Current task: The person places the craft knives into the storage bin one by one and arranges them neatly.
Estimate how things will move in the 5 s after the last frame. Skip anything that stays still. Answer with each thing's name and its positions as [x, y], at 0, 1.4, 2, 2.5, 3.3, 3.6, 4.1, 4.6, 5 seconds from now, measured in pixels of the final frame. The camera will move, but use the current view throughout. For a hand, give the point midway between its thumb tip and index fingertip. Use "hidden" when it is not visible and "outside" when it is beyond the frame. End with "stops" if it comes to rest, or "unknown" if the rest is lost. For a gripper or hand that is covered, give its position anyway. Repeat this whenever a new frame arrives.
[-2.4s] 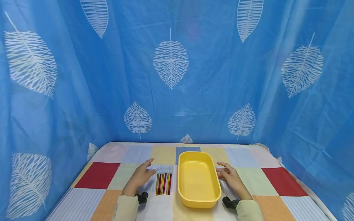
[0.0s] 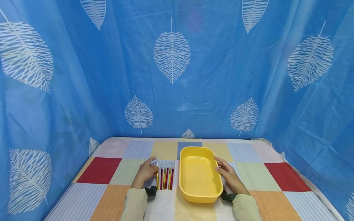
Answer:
yellow craft knife: [158, 176] [165, 164] [171, 162] [177, 164] [187, 163] [191, 162] [199, 161] [204, 162] [208, 166]
left hand: [157, 163] [163, 152] [170, 150] [177, 151] [189, 150] [192, 149] [201, 150] [205, 151] [209, 156]

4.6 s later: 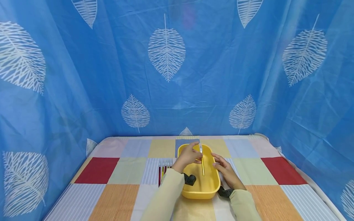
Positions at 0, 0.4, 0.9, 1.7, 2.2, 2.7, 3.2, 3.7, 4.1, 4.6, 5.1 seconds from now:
yellow craft knife: [202, 160] [206, 163] [207, 167] [209, 172] stops
left hand: [203, 148] [206, 153] [207, 158] [209, 161] [208, 161] [209, 157] [210, 155] [208, 154] [201, 154] [193, 152] [183, 150]

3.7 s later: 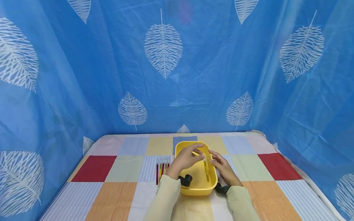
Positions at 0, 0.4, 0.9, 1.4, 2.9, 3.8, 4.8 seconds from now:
left hand: [206, 152] [198, 152] [190, 150] [181, 148] [160, 152] [157, 161] [157, 163]

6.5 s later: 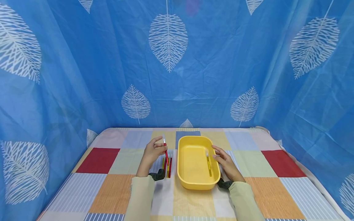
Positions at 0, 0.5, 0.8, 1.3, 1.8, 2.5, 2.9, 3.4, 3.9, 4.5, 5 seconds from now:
red craft knife: [166, 152] [170, 150] [174, 151] [179, 151] [185, 152] [194, 150] [198, 151] [202, 154] [205, 157] [206, 161] [206, 164]
left hand: [166, 142] [170, 140] [174, 140] [180, 142] [186, 143] [195, 141] [199, 142] [203, 146] [206, 148] [207, 153] [207, 154]

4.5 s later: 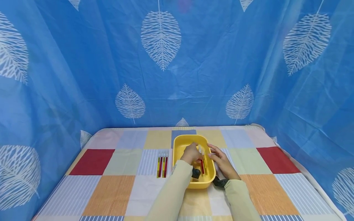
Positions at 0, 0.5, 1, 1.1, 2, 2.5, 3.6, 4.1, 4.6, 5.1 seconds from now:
left hand: [202, 151] [202, 153] [202, 152] [202, 151] [203, 146] [198, 146] [171, 140] [163, 144] [160, 151] [159, 160]

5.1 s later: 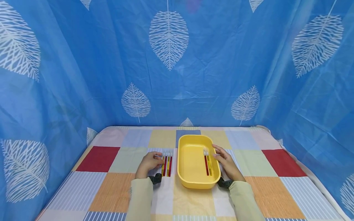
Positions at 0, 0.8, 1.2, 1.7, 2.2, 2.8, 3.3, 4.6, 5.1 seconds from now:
yellow craft knife: [163, 165] [163, 165] [162, 165] [161, 160] [163, 155] [168, 150] [176, 149] [191, 151] [195, 149]
left hand: [164, 159] [165, 162] [166, 165] [162, 158] [165, 152] [169, 147] [177, 147] [193, 149] [197, 147]

